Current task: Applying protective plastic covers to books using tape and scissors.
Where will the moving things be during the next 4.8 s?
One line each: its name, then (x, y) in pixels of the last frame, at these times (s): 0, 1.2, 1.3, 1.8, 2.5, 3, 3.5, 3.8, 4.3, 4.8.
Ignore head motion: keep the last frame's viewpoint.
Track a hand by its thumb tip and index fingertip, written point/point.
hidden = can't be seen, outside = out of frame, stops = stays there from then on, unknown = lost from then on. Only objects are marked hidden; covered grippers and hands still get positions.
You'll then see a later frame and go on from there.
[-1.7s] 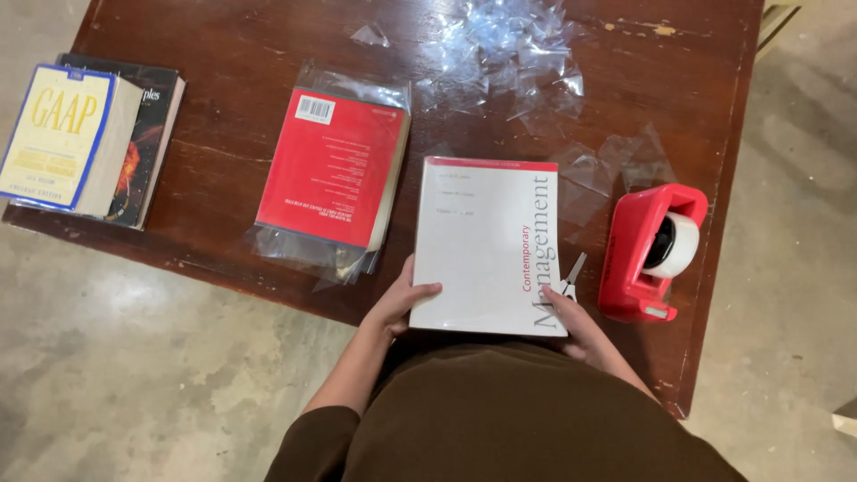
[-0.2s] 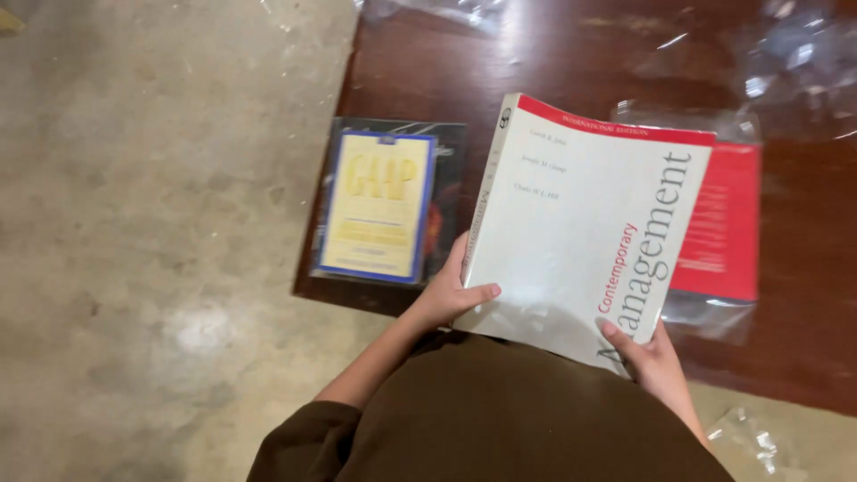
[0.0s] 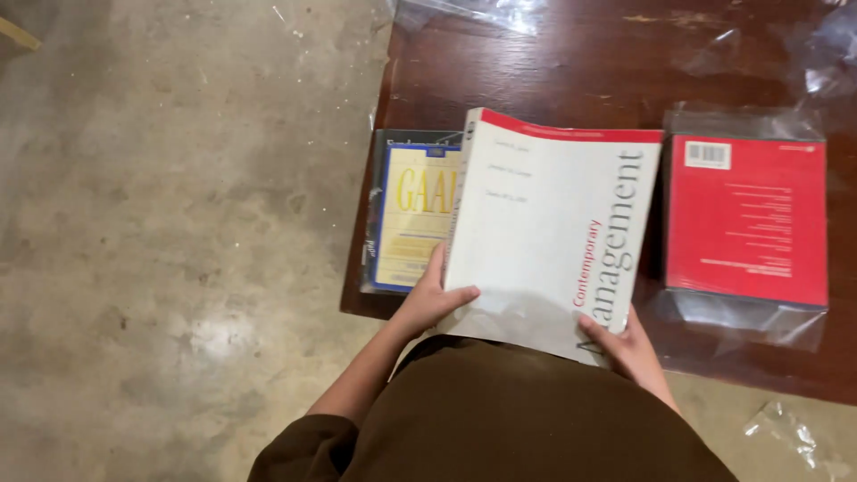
white Contemporary Management book: (549, 234) (443, 214) (447, 216) (406, 210) stops
red Financial Statement Analysis book in clear plastic cover: (745, 220) (745, 220) (745, 220) (758, 227) (698, 237) (748, 243) outside outside outside (835, 266)
left hand: (475, 294)/(450, 239) (403, 205)/(384, 172) (403, 208)/(382, 176) (564, 268)/(550, 223) (651, 254)/(603, 221) (685, 254)/(640, 224) outside (817, 248)/(840, 242) (744, 248)/(790, 228) (760, 280)/(755, 246)
right hand: (580, 326)/(596, 305) (469, 212)/(494, 177) (502, 215)/(529, 182) (693, 225)/(742, 197) (700, 237)/(743, 231) (750, 244)/(755, 243) outside outside outside/(850, 279) (824, 285)/outside

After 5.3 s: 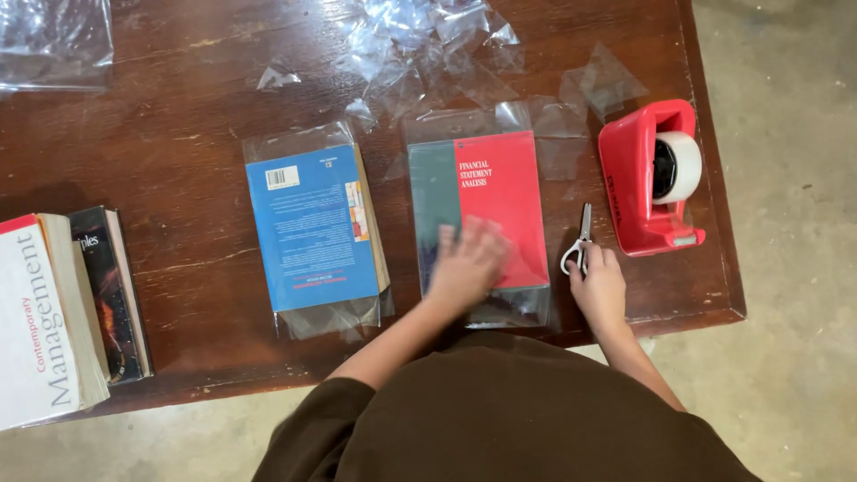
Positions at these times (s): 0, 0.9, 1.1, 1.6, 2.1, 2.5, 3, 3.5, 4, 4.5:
white-handled scissors: (581, 246) (550, 151) (548, 146) (540, 146) (538, 146) (538, 145) (533, 143) (533, 141) (529, 139) (518, 137)
left hand: (505, 269)/(506, 242) (502, 122)/(512, 116) (510, 138)/(510, 140) stops
right hand: (568, 267)/(581, 247) (541, 173)/(545, 163) (541, 170)/(546, 158) (536, 175)/(540, 157) (533, 175)/(536, 156) (532, 173)/(534, 157) (527, 172)/(530, 154) (531, 171)/(533, 152) (529, 169)/(532, 150) (517, 163)/(527, 145)

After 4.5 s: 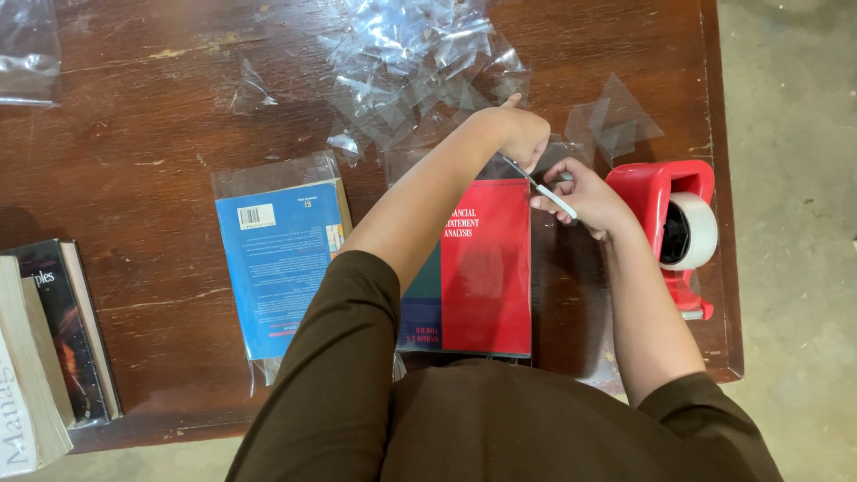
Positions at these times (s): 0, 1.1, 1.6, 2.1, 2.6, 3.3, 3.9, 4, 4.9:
red Financial Statement Analysis book in clear plastic cover: (463, 268) (463, 268) (463, 273) (471, 269) (520, 291) (576, 302) (529, 262) (529, 256) (536, 267)
white-handled scissors: (541, 189) (559, 208) (532, 277) (544, 264) (581, 301) (570, 300) (542, 290) (537, 278) (456, 233)
left hand: (521, 168)/(523, 171) (460, 102)/(458, 104) (433, 247)/(385, 215) (429, 240)/(400, 231) (480, 336)/(461, 252) (547, 266)/(551, 233) (477, 232)/(461, 234) (479, 231)/(450, 232) (460, 178)/(454, 182)
right hand: (533, 202)/(545, 178) (544, 214)/(553, 207) (506, 287)/(536, 264) (517, 272)/(543, 256) (556, 292)/(558, 265) (567, 316)/(582, 277) (525, 288)/(518, 283) (529, 267)/(514, 273) (458, 207)/(439, 229)

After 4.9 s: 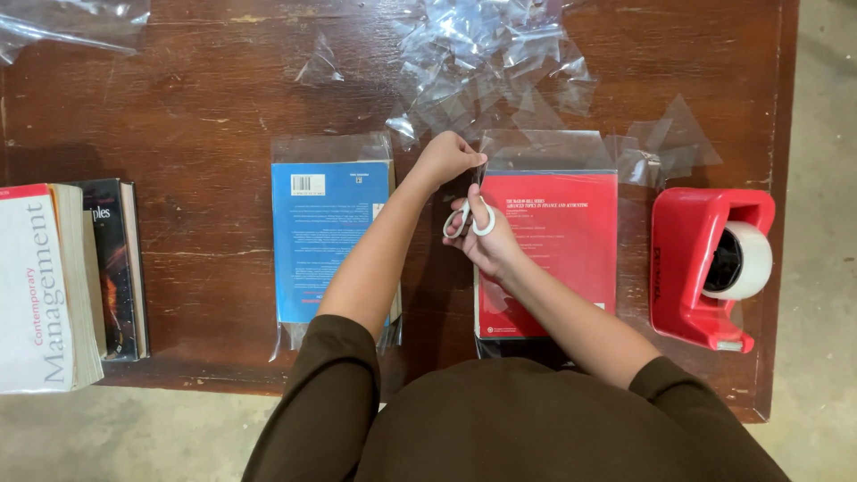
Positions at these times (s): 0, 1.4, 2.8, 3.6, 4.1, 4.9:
red Financial Statement Analysis book in clear plastic cover: (549, 254) (549, 254) (549, 254) (549, 254) (542, 264) (529, 378)
white-handled scissors: (471, 209) (470, 194) (484, 171) (525, 210) (566, 292) (534, 406)
left hand: (482, 160)/(476, 164) (487, 149)/(481, 148) (478, 143)/(482, 144) (446, 139)/(436, 139) (475, 194)/(463, 190) (496, 351)/(492, 340)
right hand: (477, 182)/(455, 204) (480, 165)/(457, 187) (494, 140)/(474, 166) (510, 192)/(501, 206) (530, 256)/(528, 262) (518, 411)/(524, 402)

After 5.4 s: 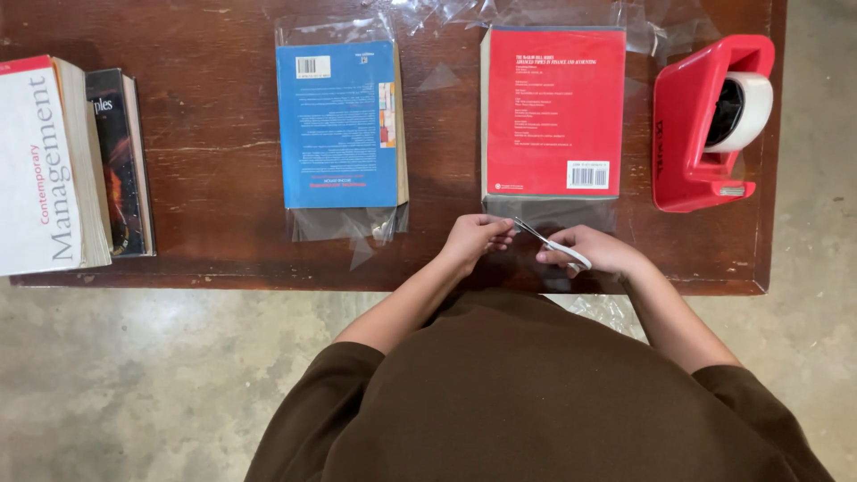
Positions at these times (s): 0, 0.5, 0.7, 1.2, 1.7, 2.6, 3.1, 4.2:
red Financial Statement Analysis book in clear plastic cover: (554, 114) (554, 114) (554, 114) (554, 114) (554, 114) (554, 114) (551, 123) (695, 4)
white-handled scissors: (552, 244) (546, 246) (540, 242) (527, 234) (520, 230) (608, 190) (593, 192) hidden
left hand: (508, 222)/(509, 224) (505, 228)/(506, 232) (506, 229)/(507, 232) (507, 232)/(508, 235) (506, 235)/(508, 237) (462, 93)/(447, 94) (476, 162)/(451, 135) (540, 120)/(515, 65)
right hand: (539, 259)/(547, 261) (534, 263)/(548, 267) (528, 257)/(544, 264) (514, 248)/(528, 254) (505, 242)/(518, 248) (583, 186)/(599, 186) (573, 184)/(594, 177) (782, 96)/(718, 72)

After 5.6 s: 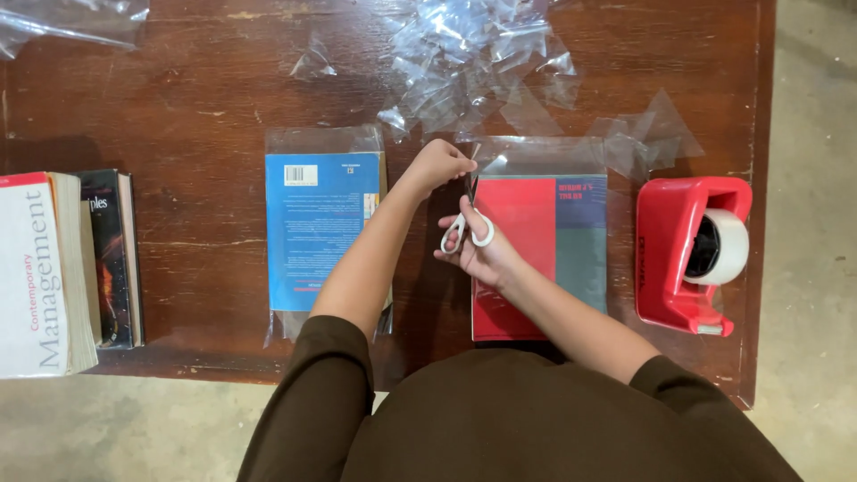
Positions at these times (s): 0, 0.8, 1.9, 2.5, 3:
white-handled scissors: (469, 217) (467, 204) (475, 191) (481, 184) (507, 160)
left hand: (473, 166)/(467, 172) (479, 164)/(475, 165) (489, 150)/(479, 165) (484, 154)/(480, 162) (455, 159)/(437, 143)
right hand: (467, 194)/(442, 221) (474, 175)/(448, 201) (481, 160)/(460, 188) (485, 155)/(465, 182) (506, 137)/(487, 163)

